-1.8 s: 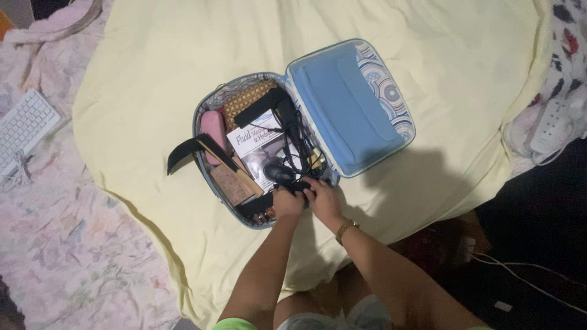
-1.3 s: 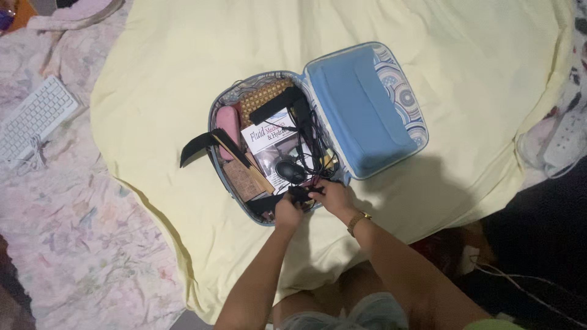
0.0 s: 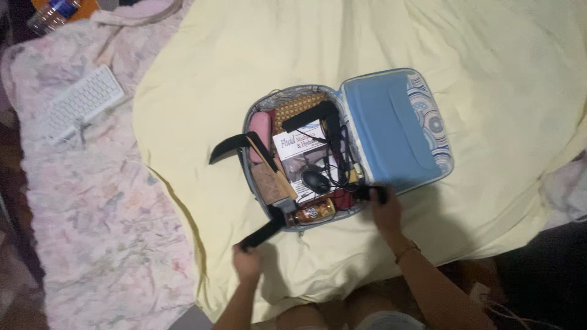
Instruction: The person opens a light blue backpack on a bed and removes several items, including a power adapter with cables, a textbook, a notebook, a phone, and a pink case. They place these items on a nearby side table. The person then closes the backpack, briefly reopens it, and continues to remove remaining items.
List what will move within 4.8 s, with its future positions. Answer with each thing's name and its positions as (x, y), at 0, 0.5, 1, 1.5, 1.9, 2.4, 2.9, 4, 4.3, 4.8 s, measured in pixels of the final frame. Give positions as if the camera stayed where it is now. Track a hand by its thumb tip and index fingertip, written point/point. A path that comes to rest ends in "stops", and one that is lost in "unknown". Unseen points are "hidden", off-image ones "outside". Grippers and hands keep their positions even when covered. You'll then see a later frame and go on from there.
black and wood folding fan: (269, 163) (269, 163) (269, 163) (274, 146) (217, 202) (181, 223) (182, 225) (205, 217) stops
black power adapter with cables: (339, 151) (339, 151) (339, 151) (339, 151) (339, 151) (339, 151) (339, 151) (344, 149) (344, 150) (345, 137)
black velcro strap: (371, 193) (382, 197) stops
left hand: (250, 247)/(244, 243) (267, 263)/(265, 270) (273, 273)/(272, 275) (246, 305)/(250, 307) (240, 261)/(228, 246) (210, 247)/(203, 242) (204, 252)/(201, 247) (223, 243)/(215, 245) (224, 243)/(216, 244) (217, 242)/(213, 242)
right hand: (371, 191)/(376, 188) (396, 178)/(404, 165) (294, 161)/(296, 152) (285, 160)/(291, 150) (228, 218)/(231, 218) (205, 239)/(217, 226) (205, 260)/(209, 256) (328, 187)/(358, 163) (323, 194)/(352, 163) (338, 150)/(362, 139)

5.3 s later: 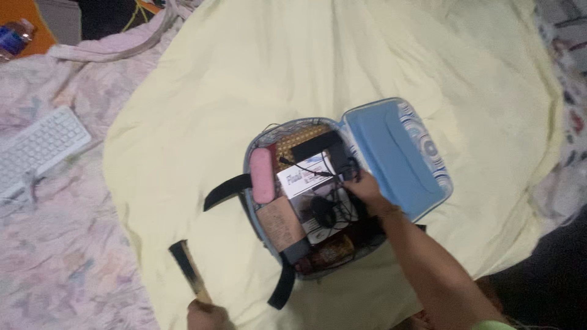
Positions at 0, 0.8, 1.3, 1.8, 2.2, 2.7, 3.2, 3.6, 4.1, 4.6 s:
black and wood folding fan: (190, 271) (203, 275) (198, 284) (246, 228) (294, 181) (262, 188) (259, 194) (268, 205) (276, 205) (275, 200)
black power adapter with cables: (347, 170) (340, 191) (360, 206) (487, 299) (383, 245) (406, 194) (322, 183) (327, 182) (383, 188) (379, 195)
black wired mouse: (323, 212) (320, 211) (325, 209) (380, 236) (333, 240) (297, 244) (291, 239) hidden hidden hidden
left hand: (212, 305)/(201, 304) (230, 306)/(222, 303) (228, 312)/(221, 311) (292, 267)/(271, 247) (323, 227)/(313, 214) (287, 218)/(281, 210) (280, 223)/(276, 218) (296, 235)/(273, 230) (305, 236)/(277, 232) (294, 228)/(258, 232)
right hand: (341, 183)/(349, 177) (336, 206)/(350, 188) (363, 203)/(371, 197) (379, 199)/(386, 204) (327, 200)/(321, 201) (356, 190)/(360, 188) (313, 194)/(317, 181) (314, 191)/(319, 179) (355, 204)/(358, 204) (344, 220)/(344, 220)

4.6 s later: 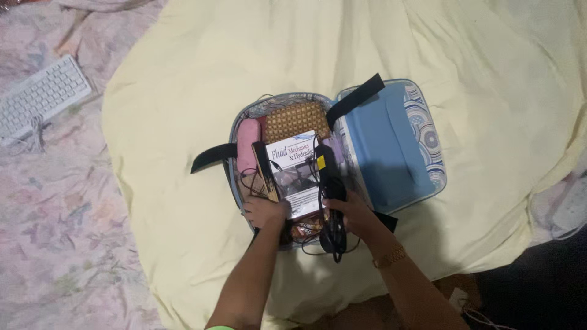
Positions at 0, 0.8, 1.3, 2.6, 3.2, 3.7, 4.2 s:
black and wood folding fan: (266, 172) (255, 168) (265, 172) (262, 176) hidden hidden hidden
black power adapter with cables: (331, 192) (340, 176) (376, 167) (275, 234) outside outside outside
left hand: (282, 202)/(247, 200) (268, 191)/(250, 183) (295, 203)/(283, 188) (287, 228)/(280, 223) outside outside outside
right hand: (327, 203)/(327, 203) (332, 182)/(332, 177) (372, 156)/(361, 154) (297, 248)/(296, 191) outside outside outside

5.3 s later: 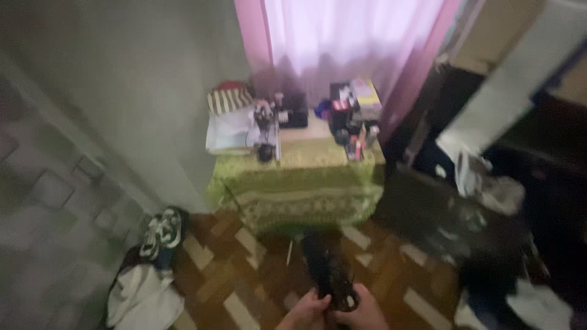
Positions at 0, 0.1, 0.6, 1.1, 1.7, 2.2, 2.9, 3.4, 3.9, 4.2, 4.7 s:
black power adapter with cables: (327, 270) (320, 247) (311, 150) (321, 128) (315, 135) (315, 132) (315, 132) (323, 135) hidden hidden hidden
left hand: (327, 294)/(336, 285) (323, 270)/(332, 263) (315, 183)/(317, 182) (323, 173)/(323, 165) (316, 181)/(312, 178) (317, 180)/(313, 179) (314, 186)/(300, 181) (297, 241)/(290, 244) outside outside unknown
right hand: (333, 315)/(342, 290) (331, 287)/(339, 266) (313, 186)/(320, 178) (321, 163)/(328, 157) (324, 159)/(328, 161) (318, 153)/(325, 148) (323, 159)/(327, 152) (310, 230)/(305, 231) unknown

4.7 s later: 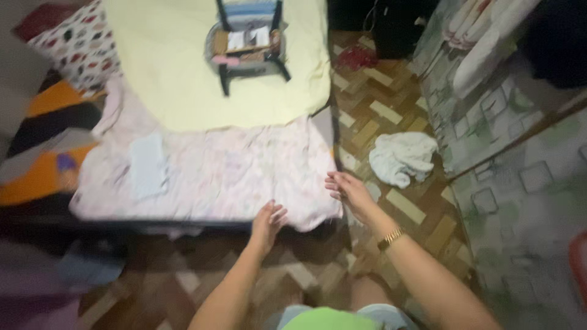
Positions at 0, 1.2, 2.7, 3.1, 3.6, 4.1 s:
black and wood folding fan: hidden (235, 15) outside outside outside (215, 9)
white Fluid Mechanics textbook: (248, 39) (248, 39) (241, 56) (241, 39) (242, 49) (243, 99)
left hand: (270, 203)/(276, 203) (266, 93)/(263, 104) (251, 63)/(251, 80) (251, 62)/(246, 77) (257, 69)/(256, 80) (261, 121)/(259, 130)
right hand: (336, 176)/(328, 176) (260, 52)/(258, 57) (252, 69)/(247, 69) (253, 48)/(248, 49) (255, 61)/(250, 63) (242, 80)/(234, 73)

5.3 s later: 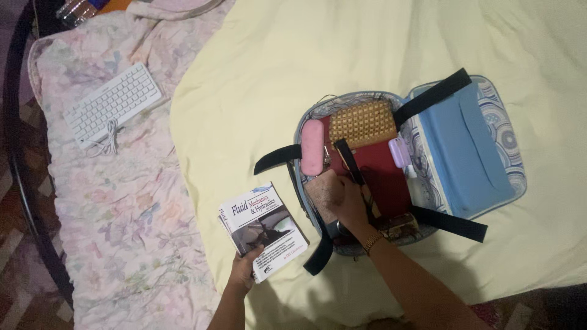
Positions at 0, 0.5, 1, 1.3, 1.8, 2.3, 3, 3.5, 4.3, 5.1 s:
white Fluid Mechanics textbook: (263, 232) (272, 238) (279, 256) (258, 270) outside outside outside outside outside outside
small brown notebook: (326, 193) (339, 187) (379, 188) (339, 199) (157, 269) outside outside outside outside outside
left hand: (261, 248)/(258, 241) (269, 255)/(268, 248) (277, 275)/(276, 265) (251, 300)/(259, 286) outside outside outside outside outside outside
right hand: (327, 205)/(339, 178) (347, 192)/(345, 181) (387, 192)/(384, 192) (353, 191)/(343, 191) (175, 251)/(176, 245) outside outside outside outside outside

